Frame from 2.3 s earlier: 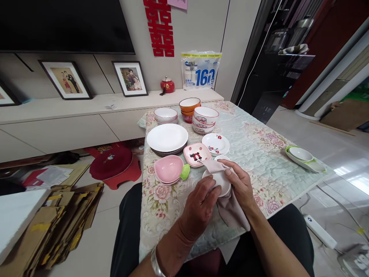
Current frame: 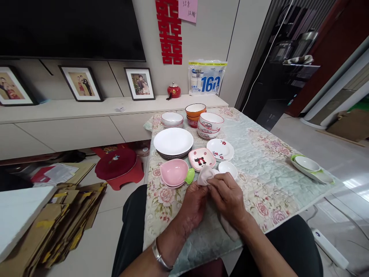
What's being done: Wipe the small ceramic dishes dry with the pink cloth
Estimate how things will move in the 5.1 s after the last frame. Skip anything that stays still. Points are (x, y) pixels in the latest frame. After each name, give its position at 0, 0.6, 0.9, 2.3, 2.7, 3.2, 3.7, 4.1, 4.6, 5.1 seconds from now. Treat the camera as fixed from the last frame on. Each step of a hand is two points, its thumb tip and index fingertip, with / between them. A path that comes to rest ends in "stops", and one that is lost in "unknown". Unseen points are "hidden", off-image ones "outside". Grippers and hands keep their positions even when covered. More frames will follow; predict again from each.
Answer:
small white ceramic dish: (209, 179) (212, 183) (209, 181) hidden hidden (208, 178) (211, 178) (213, 178) (211, 182) (215, 184)
pink cloth: (222, 215) (228, 213) (224, 218) (229, 218) (229, 222) (226, 222) (225, 223) (227, 222) (227, 223) (228, 209)
left hand: (214, 184)/(215, 179) (213, 184)/(214, 181) (219, 187)/(220, 185) (223, 193)/(221, 193) (221, 188)/(221, 184) (215, 186)/(213, 176) (214, 184)/(215, 179) (216, 186)/(216, 181) (219, 190)/(219, 187) (220, 190)/(218, 187)
right hand: (213, 185)/(207, 182) (221, 177)/(218, 177) (213, 184)/(210, 188) (221, 182)/(213, 179) (219, 185)/(207, 180) (213, 187)/(203, 180) (214, 185)/(207, 182) (216, 186)/(209, 185) (217, 186)/(208, 182) (226, 175)/(220, 170)

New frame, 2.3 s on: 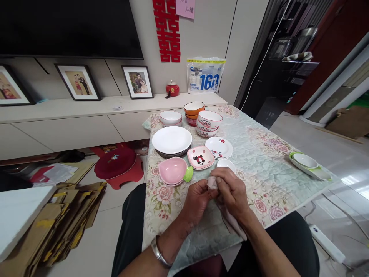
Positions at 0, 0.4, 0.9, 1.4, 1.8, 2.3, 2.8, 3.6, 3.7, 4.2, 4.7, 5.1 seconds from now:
small white ceramic dish: hidden hidden (206, 176) (209, 175) (211, 176) (209, 180) (213, 182) (212, 184) (212, 184) (211, 180) stops
pink cloth: (227, 215) (226, 219) (224, 219) (223, 220) (225, 219) (225, 220) (226, 207) (227, 208) (226, 208) (226, 206) (225, 211) (225, 212)
left hand: (221, 191)/(219, 191) (219, 186)/(219, 181) (213, 184)/(212, 174) (212, 182)/(213, 176) (214, 184)/(214, 179) (217, 187)/(217, 185) (218, 188)/(216, 185) (219, 188)/(217, 187) (219, 188)/(216, 187) (217, 185)/(216, 182) stops
right hand: (219, 179)/(211, 177) (217, 183)/(205, 178) (211, 185)/(201, 178) (212, 183)/(205, 180) (214, 184)/(207, 183) (215, 184)/(206, 180) (224, 173)/(218, 168) (221, 175)/(215, 171) (221, 175)/(214, 171) (224, 174)/(217, 166) (221, 175)/(216, 170) (218, 179)/(213, 177)

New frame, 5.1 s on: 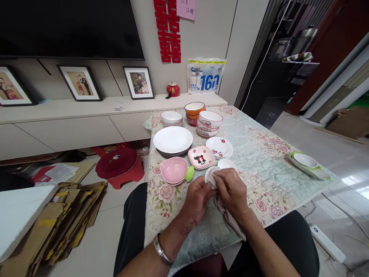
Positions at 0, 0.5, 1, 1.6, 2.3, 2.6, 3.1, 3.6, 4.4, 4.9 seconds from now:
small white ceramic dish: (212, 177) (211, 177) (211, 177) (218, 180) (215, 181) (214, 178) (211, 185) (208, 190) (213, 184) (204, 184)
pink cloth: (226, 211) (227, 210) (227, 210) (229, 207) (227, 204) (228, 206) (231, 203) (225, 203) (228, 212) (224, 214)
left hand: (216, 183)/(216, 179) (213, 181)/(213, 177) (213, 181)/(214, 177) (220, 185)/(220, 184) (218, 185)/(217, 181) (214, 179)/(216, 176) (206, 174)/(212, 171) (207, 173)/(217, 175) (220, 186)/(214, 167) (203, 172)/(209, 174)
right hand: (219, 178)/(214, 176) (223, 175)/(220, 174) (220, 176)/(219, 176) (230, 170)/(222, 169) (226, 172)/(218, 169) (224, 174)/(221, 178) (235, 171)/(227, 170) (221, 183)/(216, 170) (214, 185)/(211, 181) (207, 195)/(201, 187)

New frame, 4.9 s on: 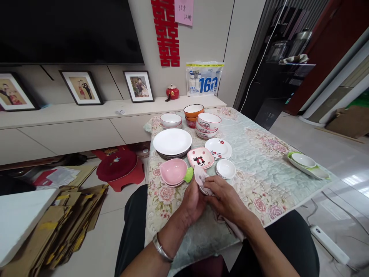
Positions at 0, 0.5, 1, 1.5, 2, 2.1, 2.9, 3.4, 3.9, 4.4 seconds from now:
small white ceramic dish: (203, 185) (206, 185) (205, 182) (207, 179) (206, 180) (205, 180) (208, 181) (208, 183) (212, 186) (212, 188)
left hand: (202, 173)/(208, 175) (204, 176)/(211, 175) (207, 177)/(210, 175) (212, 182)/(209, 170) (211, 180)/(211, 173) (212, 180)/(211, 173) (214, 183)/(212, 171) (212, 180)/(214, 172) (218, 189)/(221, 180) (218, 187)/(224, 184)
right hand: (206, 196)/(200, 188) (208, 195)/(202, 188) (208, 193)/(205, 186) (210, 188)/(209, 185) (210, 190)/(208, 188) (209, 191)/(206, 188) (213, 187)/(209, 185) (212, 185)/(209, 182) (219, 182)/(211, 173) (223, 183)/(215, 180)

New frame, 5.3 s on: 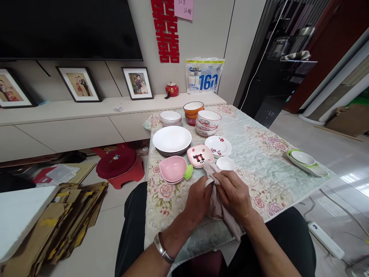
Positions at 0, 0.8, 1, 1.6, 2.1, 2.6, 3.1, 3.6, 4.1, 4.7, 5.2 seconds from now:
pink cloth: (220, 206) (220, 203) (220, 206) (219, 206) (220, 205) (217, 212) (218, 217) (218, 214) (224, 220) (219, 213) (221, 211)
left hand: (211, 183)/(212, 189) (209, 179)/(213, 180) (208, 179)/(213, 176) (205, 179)/(209, 176) (208, 184)/(208, 174) (206, 181)/(209, 173) (208, 184)/(210, 174) (209, 183)/(210, 174) (210, 185)/(209, 172) (200, 178)/(203, 171) (199, 175)/(206, 173)
right hand: (220, 181)/(212, 175) (216, 179)/(214, 178) (215, 177)/(216, 183) (214, 178)/(218, 186) (223, 180)/(218, 170) (215, 186)/(213, 184) (210, 191)/(207, 195) (211, 181)/(208, 183) (211, 190)/(208, 194) (216, 180)/(215, 184) (214, 192)/(209, 189)

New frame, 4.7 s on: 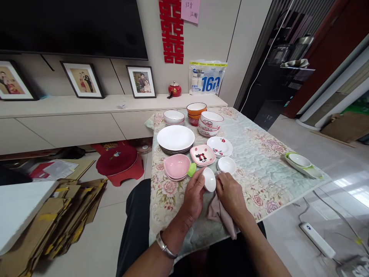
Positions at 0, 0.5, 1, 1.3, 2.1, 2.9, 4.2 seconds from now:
small white ceramic dish: (209, 180) (214, 176) (258, 158) (305, 156) (300, 158) stops
pink cloth: (220, 210) (224, 207) (224, 207) (224, 207) (224, 207) (224, 207) (219, 193)
small white ceramic dish: (227, 165) (227, 165) (227, 165) (227, 165) (227, 165) (228, 165) (211, 183)
left hand: (205, 175)/(206, 169) (204, 172)/(209, 171) (211, 175)/(214, 173) (217, 179)/(217, 174) (217, 180)/(216, 175) (217, 181)/(216, 177) (210, 174)/(217, 172)
right hand: (218, 179)/(217, 182) (217, 188)/(212, 186) (261, 168)/(256, 168) (303, 161)/(301, 161) (278, 160)/(275, 159) (234, 161)/(237, 165) (222, 185)/(220, 177)

